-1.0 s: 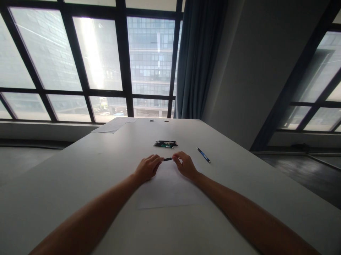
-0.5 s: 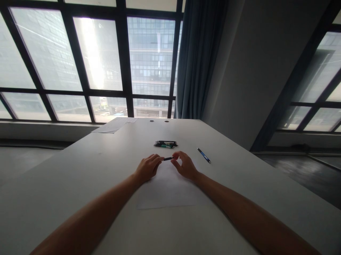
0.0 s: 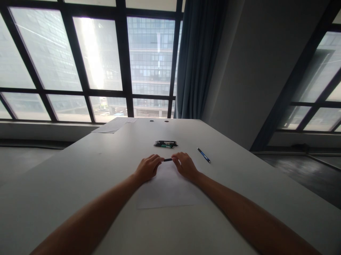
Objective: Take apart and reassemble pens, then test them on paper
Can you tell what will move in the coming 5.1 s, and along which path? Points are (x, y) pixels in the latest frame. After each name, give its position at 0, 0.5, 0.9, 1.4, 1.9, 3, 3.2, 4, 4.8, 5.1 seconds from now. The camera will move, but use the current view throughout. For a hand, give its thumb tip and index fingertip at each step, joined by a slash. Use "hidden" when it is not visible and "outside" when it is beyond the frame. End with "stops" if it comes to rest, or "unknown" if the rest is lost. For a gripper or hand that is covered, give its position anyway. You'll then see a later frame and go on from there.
black and white pen: (168, 159) (169, 160) (168, 161) (170, 160) (171, 159) (176, 162) (178, 161) hidden (184, 159) (185, 159)
left hand: (160, 162)/(165, 160) (161, 163)/(165, 161) (161, 163)/(165, 161) (162, 162)/(165, 160) (166, 167)/(164, 163) (160, 161)/(158, 167) (160, 161)/(158, 167) (160, 163)/(159, 168) (162, 169)/(161, 167) (162, 169)/(161, 167)
right hand: (173, 158)/(172, 160) (172, 158)/(173, 162) (171, 160)/(172, 163) (173, 157)/(175, 164) (172, 163)/(161, 159) (165, 179)/(171, 169) (165, 175)/(172, 169) unknown

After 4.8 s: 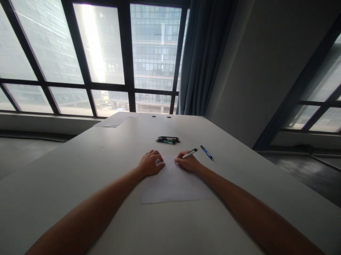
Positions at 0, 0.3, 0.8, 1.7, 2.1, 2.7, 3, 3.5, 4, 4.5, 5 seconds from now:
black and white pen: (187, 155) (187, 155) (174, 157) (191, 151) (214, 145) (207, 149) stops
blue pen: (207, 152) (207, 152) (207, 152) (207, 152) (207, 152) (207, 152) (204, 149) (214, 155) stops
green pen: (169, 142) (169, 142) (169, 142) (169, 142) (169, 142) (169, 142) (169, 142) (169, 142) (169, 142) (166, 142) (171, 149)
left hand: (164, 164)/(163, 162) (164, 164)/(163, 162) (169, 167)/(172, 155) (163, 163)/(173, 156) (159, 158)/(162, 159) stops
right hand: (176, 160)/(178, 162) (176, 160)/(178, 161) (175, 152)/(177, 141) (190, 140)/(188, 135) (212, 147)/(210, 143) (202, 148)/(202, 146) (206, 151)/(203, 148) (195, 147)/(194, 144) (173, 144)/(174, 143) (173, 145)/(174, 144) (183, 151)/(180, 151)

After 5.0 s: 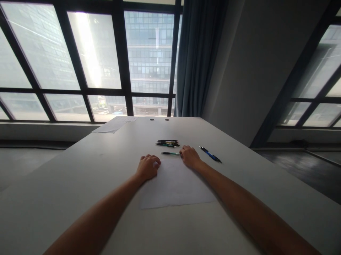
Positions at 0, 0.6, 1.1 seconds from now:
green pen: (172, 154) (170, 157) (176, 160)
left hand: (158, 165)/(161, 164) (159, 159)/(160, 156) (168, 165)/(168, 157)
right hand: (183, 154)/(180, 154) (179, 157)/(176, 155) (172, 160)/(171, 159)

